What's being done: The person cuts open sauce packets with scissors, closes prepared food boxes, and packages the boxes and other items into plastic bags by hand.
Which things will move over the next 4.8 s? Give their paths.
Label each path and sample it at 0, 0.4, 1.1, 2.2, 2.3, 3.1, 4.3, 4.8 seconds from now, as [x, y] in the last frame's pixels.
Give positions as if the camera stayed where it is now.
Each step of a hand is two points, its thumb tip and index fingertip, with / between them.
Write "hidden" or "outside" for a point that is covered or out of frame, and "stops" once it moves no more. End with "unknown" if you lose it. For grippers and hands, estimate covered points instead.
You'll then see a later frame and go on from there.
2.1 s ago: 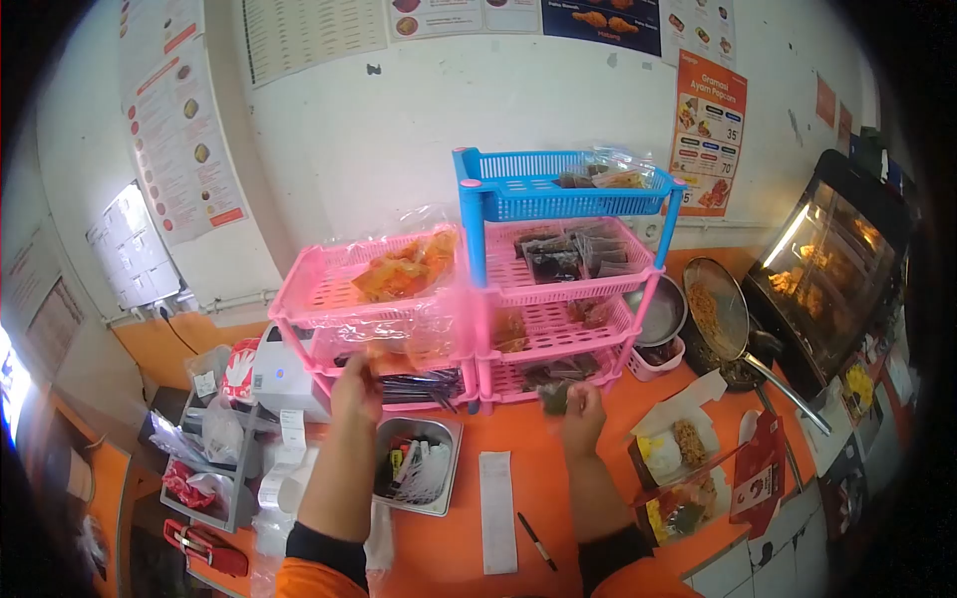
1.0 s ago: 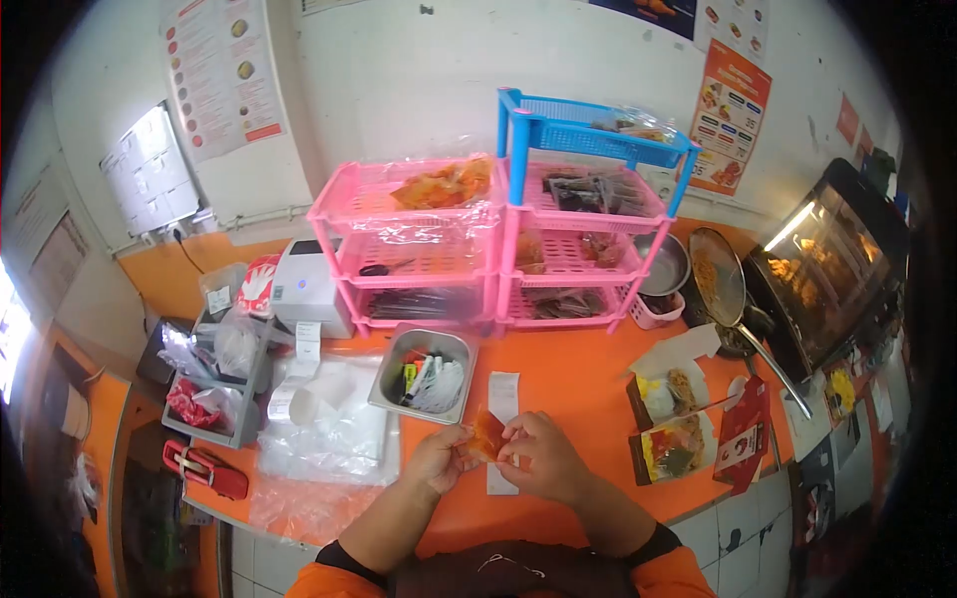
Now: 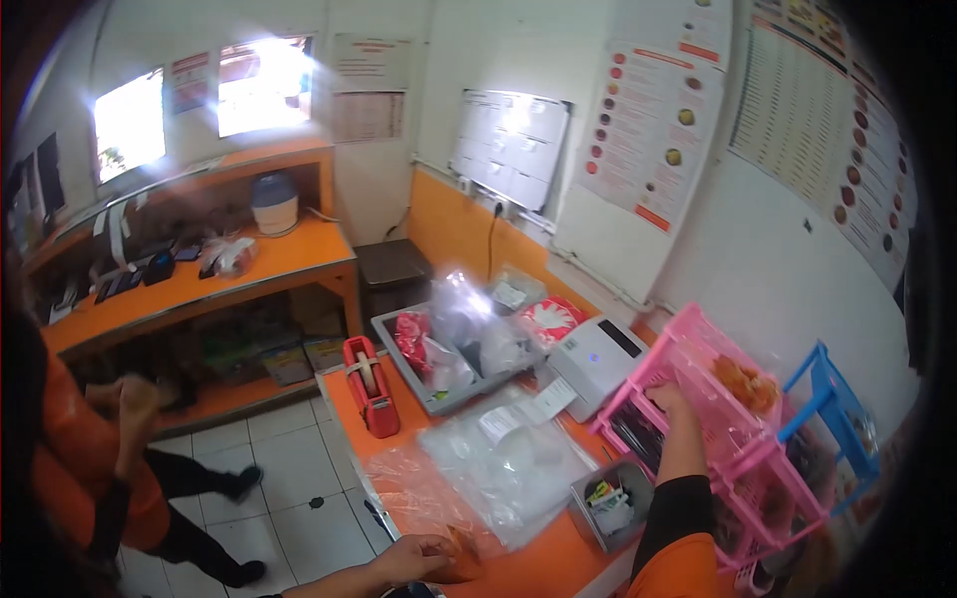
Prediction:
orange sauce packet: [461, 562] [463, 550] [444, 541] [494, 594] [496, 596] outside outside outside
orange sauce packet: [462, 541] [468, 526] [452, 509] [512, 563] [515, 564] outside stops
black-handled scissors: hidden hidden [633, 488] outside outside outside outside outside
left hand: [450, 562]/[457, 556] [451, 553]/[459, 542] [433, 534]/[443, 522] [489, 591]/[495, 584] [491, 592]/[498, 586] outside outside outside
right hand: [645, 396]/[643, 391] [643, 403]/[646, 395] [631, 487]/[635, 489] outside outside outside outside outside

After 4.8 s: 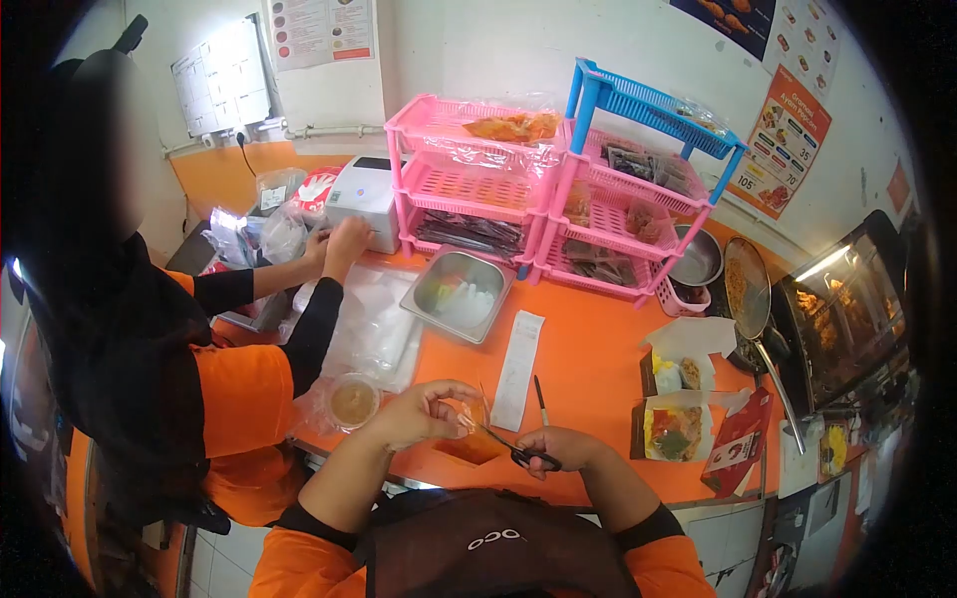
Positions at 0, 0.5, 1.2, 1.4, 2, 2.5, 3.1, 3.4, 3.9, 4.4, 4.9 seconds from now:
orange sauce packet: [473, 444] [484, 438] [485, 428] [469, 335] [470, 246] [555, 333] [642, 347] [679, 352] stops
orange sauce packet: [474, 414] [498, 401] [509, 385] [480, 293] [490, 231] [484, 180] stops
black-handled scissors: [522, 454] [529, 452] [534, 429] [580, 407] [574, 393] [569, 369] stops
red food box: [674, 431] [674, 431] [674, 431] [674, 431] [674, 431] [674, 431] [674, 431] [682, 429] [627, 464] [616, 470] [617, 474]
left hand: [465, 434]/[478, 395] [478, 437]/[497, 401] [481, 413]/[503, 380] [470, 315]/[484, 283] [485, 219]/[457, 185] [573, 307]/[572, 240] [736, 354]/[740, 305] [699, 396]/[704, 357] [618, 431]/[628, 424] [635, 408]/[627, 415] [625, 422]/[624, 422]
right hand: [523, 467]/[530, 467] [526, 468]/[532, 461] [528, 430]/[529, 435] [602, 418]/[575, 423] [577, 398]/[584, 400] [580, 384]/[589, 375] [645, 496]/[650, 488] [703, 477]/[708, 470] [690, 461]/[700, 453] [691, 423]/[683, 427] [678, 450]/[675, 437]

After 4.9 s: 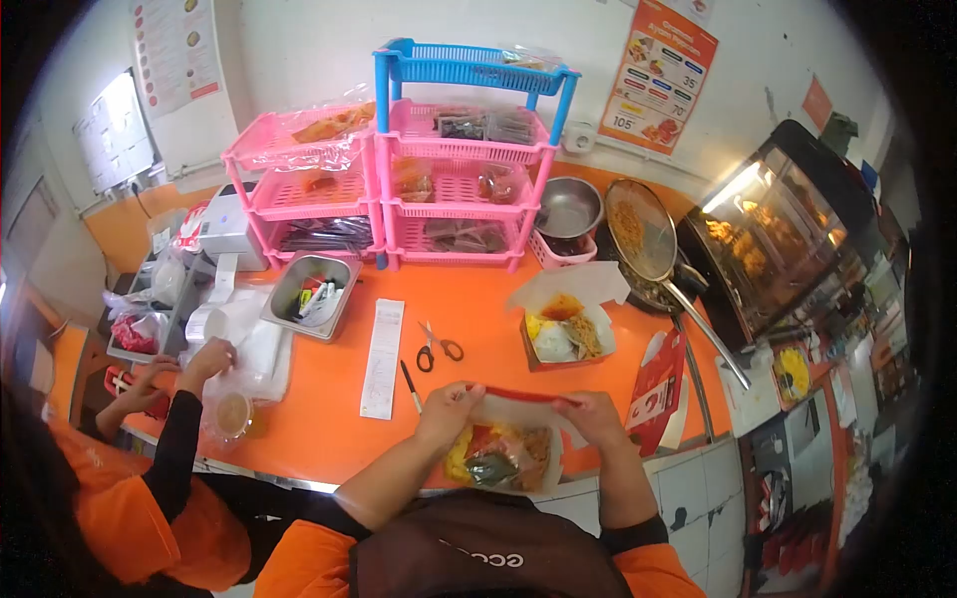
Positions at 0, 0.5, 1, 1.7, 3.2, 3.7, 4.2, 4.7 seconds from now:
red food box: [505, 448] [513, 450] [511, 450] [511, 449] [394, 395] [344, 395] stops
red food box: [568, 335] [568, 335] [568, 335] [568, 335] [572, 337] [506, 436] stops
left hand: [484, 393]/[487, 394] [469, 457]/[464, 435] [474, 469]/[467, 442] [487, 482]/[498, 458] [405, 434]/[409, 354] [436, 432]/[436, 369] [476, 373]/[477, 380] [477, 366]/[478, 374]
right hand: [560, 415]/[556, 401] [563, 459]/[552, 436] [564, 464]/[551, 438] [556, 474]/[547, 461] [545, 386]/[546, 370] [566, 386]/[575, 372] [561, 379]/[551, 376] [540, 384]/[536, 375]

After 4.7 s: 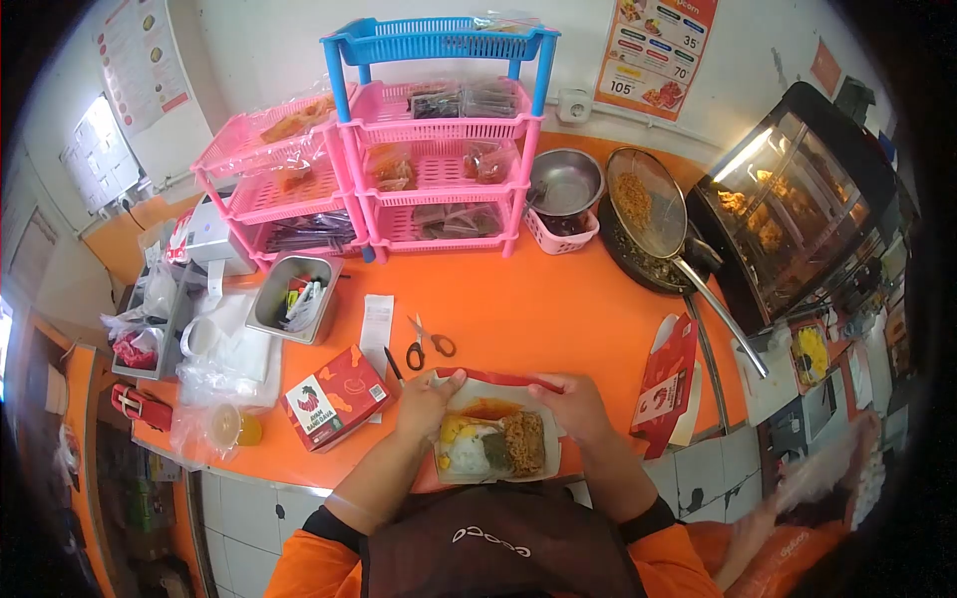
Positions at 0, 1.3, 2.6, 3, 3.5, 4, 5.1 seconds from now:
red food box: [496, 441] [498, 446] [477, 426] stops
clear plastic bag: [815, 478] [815, 478] [522, 328] [291, 408] [261, 472] [92, 537] [82, 468]
clear plastic pack of supplies: hidden hidden hidden hidden [82, 354] [82, 354] [142, 327]
left hand: [460, 370]/[463, 377] [453, 488]/[462, 475] [324, 493]/[325, 484] [318, 410]/[282, 351] [273, 548]/[274, 486] [128, 572]/[128, 564] [126, 520]/[121, 496]
right hand: [530, 389]/[527, 377] [540, 484]/[539, 471] [538, 313]/[535, 301] [326, 405]/[321, 364] [328, 429]/[320, 397] [215, 534]/[207, 539] [145, 342]/[146, 335]

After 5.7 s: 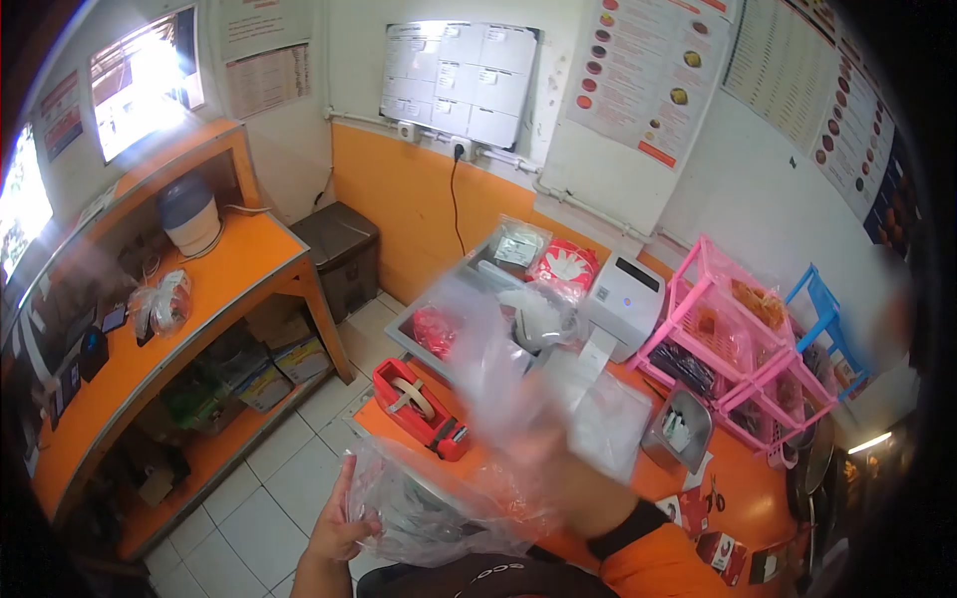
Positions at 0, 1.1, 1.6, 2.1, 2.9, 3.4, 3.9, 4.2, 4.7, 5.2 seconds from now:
red food box: [683, 511] [680, 519] [693, 519] [795, 535] [687, 561] [687, 561] hidden hidden hidden hidden
red food box: [724, 556] [724, 556] [724, 556] [724, 556] [720, 557] [762, 536] [665, 565] [690, 566] [703, 570] [703, 570]
clear plastic bag: [434, 516] [478, 512] [607, 562] [647, 569] [657, 550] [674, 548] stops
lidded plastic drink cup: [603, 513] [603, 513] [603, 513] [603, 513] [603, 513] [603, 513] [603, 513] [609, 517] [745, 486] [737, 549]
clear plastic pack of supplies: [486, 359] [485, 312] stops
left hand: [374, 533]/[353, 460] [553, 575]/[531, 492] outside/[656, 539] [650, 591]/[657, 541] [632, 580]/[653, 548] [663, 573]/[690, 524] [650, 581]/[692, 549] [613, 538]/[660, 494] [736, 511]/[777, 459] [720, 565]/[752, 542]
right hand: [539, 402]/[520, 393] [680, 553]/[673, 508] [681, 534]/[710, 480] [769, 571]/[816, 496] [718, 581]/[733, 540] [735, 562]/[771, 524] [673, 590]/[686, 543] outside/[699, 568] [736, 580]/[745, 570] [734, 597]/[742, 591]

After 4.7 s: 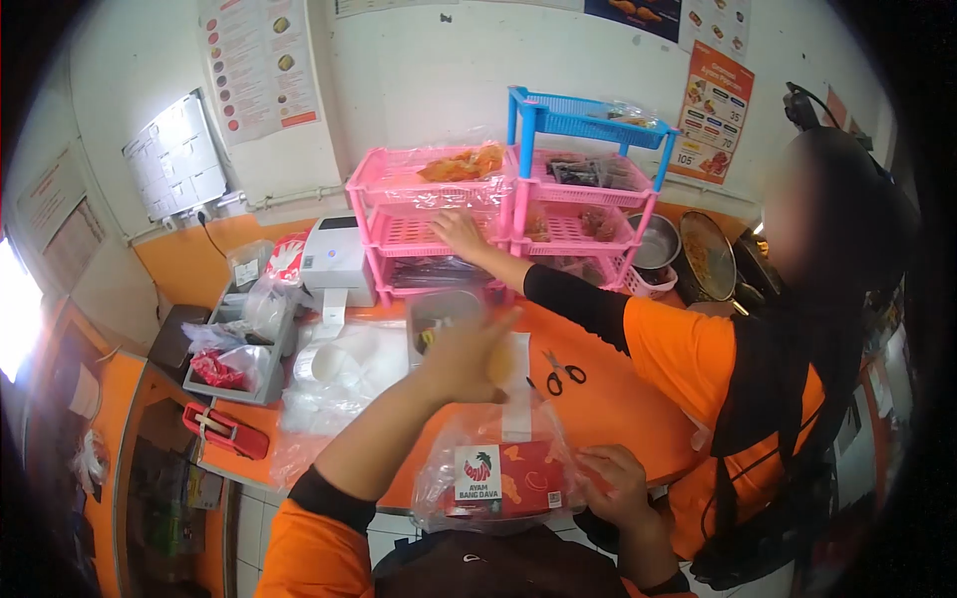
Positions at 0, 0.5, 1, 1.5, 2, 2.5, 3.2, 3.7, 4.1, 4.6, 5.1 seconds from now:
clear plastic bag: [496, 463] [496, 463] [496, 463] [496, 463] [467, 477] [483, 486] [494, 474] [512, 473] [505, 472] [492, 449] [504, 474]
lidded plastic drink cup: [496, 362] [614, 420] [606, 414] stops
long white paper receipt: [517, 398] [517, 398] [518, 371] [545, 391] [502, 492] [476, 483] [498, 470] [510, 475] [505, 479] [488, 468] [478, 471]
left hand: [498, 397]/[515, 311] [599, 447]/[635, 402] [514, 438]/[532, 427] [522, 442]/[552, 427] [368, 462]/[364, 450] [406, 497]/[400, 485] [473, 487]/[445, 486] [460, 476]/[436, 471] [398, 456]/[406, 446] [451, 518]/[460, 461] [535, 554]/[550, 539]
right hand: [582, 477]/[586, 461] [620, 490]/[628, 479] [615, 478]/[621, 470] [560, 394]/[531, 389] [526, 486]/[504, 471] [512, 463]/[502, 457] [525, 476]/[528, 430] [621, 457]/[619, 422] [617, 433]/[619, 385] [517, 527]/[540, 424] [529, 464]/[522, 454]

